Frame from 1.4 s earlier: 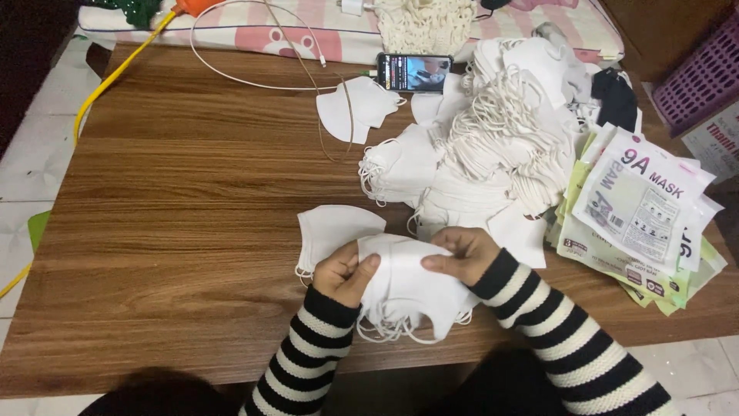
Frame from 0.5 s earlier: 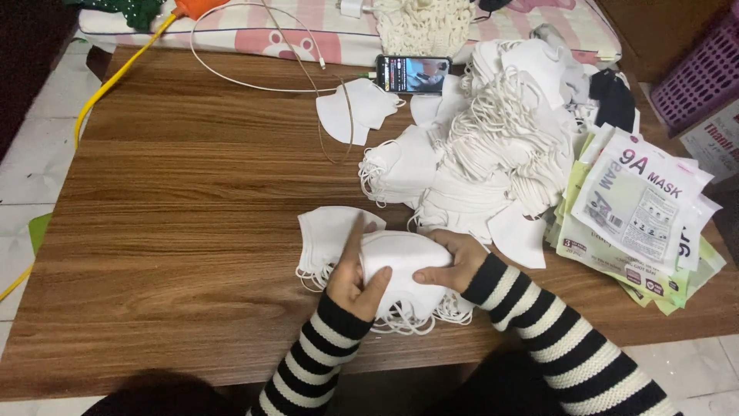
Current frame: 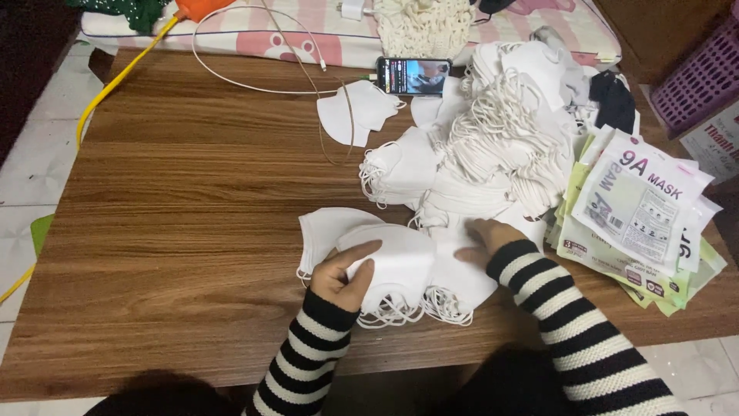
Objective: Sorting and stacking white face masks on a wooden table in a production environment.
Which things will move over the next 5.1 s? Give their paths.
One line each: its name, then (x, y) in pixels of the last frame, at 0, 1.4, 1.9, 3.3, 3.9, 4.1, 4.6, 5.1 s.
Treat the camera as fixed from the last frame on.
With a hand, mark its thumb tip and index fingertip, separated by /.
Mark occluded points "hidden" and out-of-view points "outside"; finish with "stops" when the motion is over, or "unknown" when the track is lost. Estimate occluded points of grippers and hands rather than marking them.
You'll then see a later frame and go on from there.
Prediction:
stack of white face masks: (390, 268) (390, 269) (389, 270) (384, 268) (393, 261) (393, 260) (402, 290) (401, 284)
white face mask: (460, 270) (460, 270) (460, 270) (450, 278) (421, 304) (419, 303) (409, 298) (409, 290)
left hand: (372, 260)/(376, 242) (372, 256)/(377, 246) (375, 255)/(378, 246) (378, 257)/(381, 248) (405, 263)/(408, 262) (403, 263)/(409, 266) (396, 265)/(392, 269) (379, 260)/(388, 266)
right hand: (456, 253)/(467, 227) (456, 257)/(464, 232) (458, 255)/(462, 234) (453, 243)/(453, 231) (416, 265)/(416, 258) (416, 264)/(415, 257) (405, 275)/(410, 249) (409, 271)/(417, 245)

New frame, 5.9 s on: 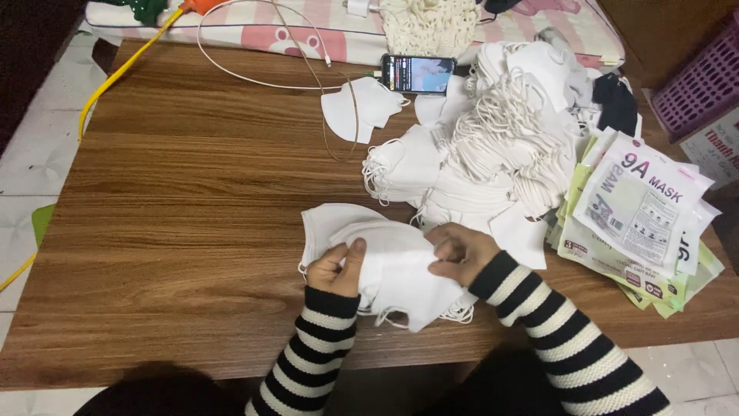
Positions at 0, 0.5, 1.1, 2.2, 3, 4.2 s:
stack of white face masks: (383, 266) (390, 274) (401, 274) (384, 262) (401, 276) (379, 264)
white face mask: hidden hidden (464, 280) (455, 238) (419, 288) hidden
left hand: (362, 243)/(368, 255) (371, 250)/(377, 267) (386, 251)/(392, 255) (362, 249)/(356, 248) (395, 260)/(397, 257) (352, 248)/(355, 232)
right hand: (428, 267)/(431, 236) (433, 251)/(436, 252) (438, 245)/(438, 241) (478, 217)/(480, 214) (419, 259)/(422, 253) (478, 222)/(481, 213)

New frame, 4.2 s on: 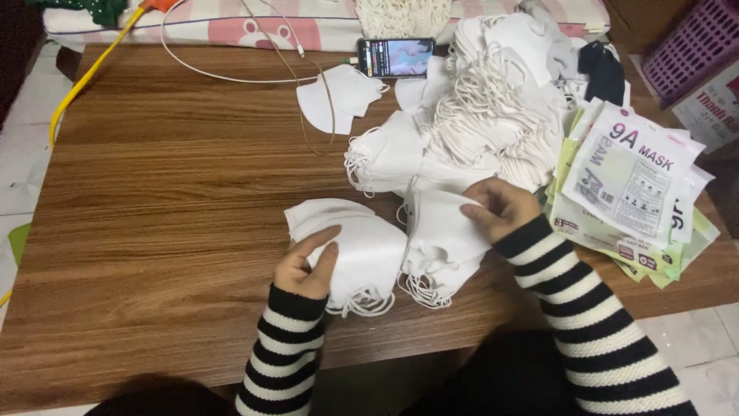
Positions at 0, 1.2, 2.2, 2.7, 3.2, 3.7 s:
stack of white face masks: (363, 259) (367, 279) (372, 269) (368, 264) (371, 278) (396, 277)
white face mask: (446, 231) (414, 278) hidden hidden hidden hidden
white face mask: hidden hidden (434, 255) (443, 232) (411, 282) (403, 274)
left hand: (333, 244)/(335, 227) (363, 255)/(371, 266) (357, 241)/(360, 241) (343, 241)/(340, 232) (369, 251)/(376, 246) (368, 258)/(379, 245)
right hand: (464, 207)/(466, 197) (416, 250)/(418, 244) (442, 249)/(451, 223) (450, 224)/(455, 212) (409, 263)/(412, 254) (409, 257)/(411, 250)

